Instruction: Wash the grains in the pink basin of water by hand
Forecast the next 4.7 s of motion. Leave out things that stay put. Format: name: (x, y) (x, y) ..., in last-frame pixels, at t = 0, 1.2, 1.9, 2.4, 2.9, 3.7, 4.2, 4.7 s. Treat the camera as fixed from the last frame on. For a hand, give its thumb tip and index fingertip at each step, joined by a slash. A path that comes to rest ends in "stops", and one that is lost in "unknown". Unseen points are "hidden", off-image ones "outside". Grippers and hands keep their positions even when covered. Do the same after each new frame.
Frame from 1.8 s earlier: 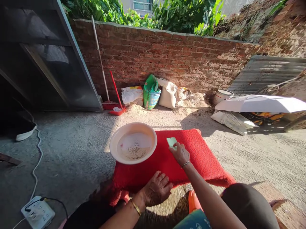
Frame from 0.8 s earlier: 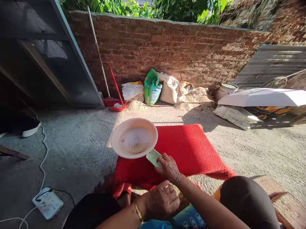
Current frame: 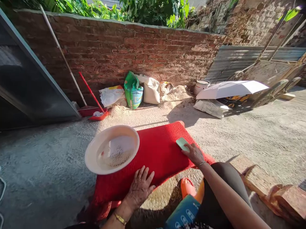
light green scrub brush: (183, 144) (173, 138) (177, 166) (175, 176) (214, 163) (300, 174) (227, 163) (189, 157)
left hand: (153, 184)/(154, 173) (152, 181)/(153, 169) (153, 182)/(153, 168) (147, 183)/(150, 167) (146, 182)/(149, 167) (146, 182)/(149, 167) (146, 184)/(150, 168) (141, 190)/(145, 177)
right hand: (184, 151)/(185, 147) (174, 143)/(175, 138) (181, 173)/(180, 166) (179, 184)/(177, 170) (220, 168)/(216, 162) outside/(272, 162) unknown

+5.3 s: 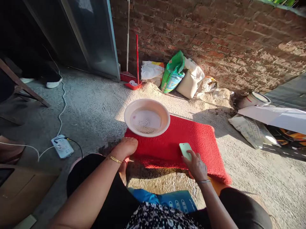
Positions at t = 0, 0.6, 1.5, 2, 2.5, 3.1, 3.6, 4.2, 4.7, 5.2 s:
light green scrub brush: (186, 151) (196, 158) (181, 158) (210, 176) (210, 176) (178, 168) (186, 172) (196, 166) (175, 150) (183, 148)
left hand: (133, 145)/(134, 147) (131, 142)/(132, 143) (149, 148)/(146, 145) (149, 147)/(146, 145) (149, 147)/(145, 145) (149, 146)/(144, 144) (149, 146)/(145, 144) (143, 145)/(142, 145) (140, 152)/(140, 151) outside/(10, 78)
right hand: (182, 155)/(185, 151) (193, 163)/(197, 158) (179, 165)/(182, 159) (203, 178)/(210, 175) (203, 177)/(212, 174) (180, 176)/(184, 167) (183, 178)/(189, 169) (191, 170)/(195, 163) (176, 158)/(173, 152) unknown

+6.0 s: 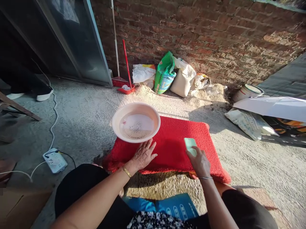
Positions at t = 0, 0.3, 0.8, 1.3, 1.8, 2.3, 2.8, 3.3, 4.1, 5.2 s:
light green scrub brush: (191, 147) (165, 144) (198, 145) (202, 142) (161, 139) (220, 146) (176, 131) (194, 134) (214, 134) (232, 143)
right hand: (187, 150)/(191, 148) (163, 150)/(167, 144) (194, 149)/(199, 147) (198, 146)/(203, 144) (160, 144)/(163, 139) (213, 147)/(219, 147) (174, 136)/(177, 132) (191, 138)/(195, 136) (209, 135)/(213, 136) (222, 140)/(224, 142)

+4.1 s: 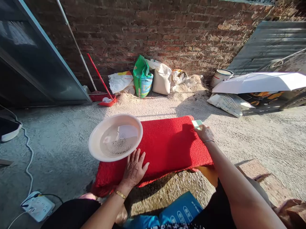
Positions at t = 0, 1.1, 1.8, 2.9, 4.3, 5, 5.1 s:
light green scrub brush: (198, 125) (215, 129) (178, 128) (206, 141) (146, 142) (160, 142) (156, 148)
left hand: (146, 162)/(145, 153) (147, 162)/(145, 153) (147, 162)/(145, 153) (147, 163)/(145, 153) (146, 176)/(146, 176) (138, 171)/(139, 173) (136, 170)/(137, 171)
right hand: (194, 128)/(198, 127) (206, 129)/(209, 130) (177, 133)/(180, 129) (202, 145)/(207, 143) (140, 148)/(145, 145) (155, 150)/(161, 144) (153, 156)/(158, 150)

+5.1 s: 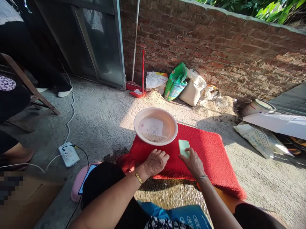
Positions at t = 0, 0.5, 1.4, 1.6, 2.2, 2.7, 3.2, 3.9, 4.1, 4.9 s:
light green scrub brush: (185, 149) (161, 157) (196, 154) (171, 160) (235, 173) (200, 168) (239, 179) (183, 142) (210, 149) (181, 137)
left hand: (167, 159)/(166, 160) (158, 150)/(163, 147) (169, 146)/(172, 144) (175, 146)/(179, 145) (180, 150)/(182, 149) (175, 155)/(173, 156) (172, 157)/(172, 159) (170, 159)/(169, 159) (172, 162)/(173, 154) (171, 165)/(172, 154)
right hand: (180, 154)/(185, 151) (157, 165)/(161, 158) (191, 159)/(193, 154) (169, 164)/(169, 156) (226, 172)/(230, 170) (199, 174)/(199, 168) (232, 178)/(236, 177) (179, 145)/(183, 144) (205, 152)/(210, 151) (178, 141)/(181, 139)

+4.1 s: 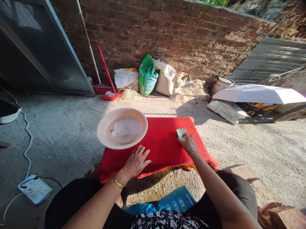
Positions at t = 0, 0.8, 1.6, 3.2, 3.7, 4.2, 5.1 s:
light green scrub brush: (182, 135) (154, 131) (164, 130) hidden hidden (197, 147) (198, 147)
left hand: (148, 160)/(149, 151) (149, 162)/(148, 151) (149, 162)/(148, 151) outside (91, 160)/(94, 159) (143, 160)/(141, 161) (140, 169)/(142, 163)
right hand: (179, 138)/(183, 137) (152, 137)/(155, 133) (161, 134)/(165, 132) unknown

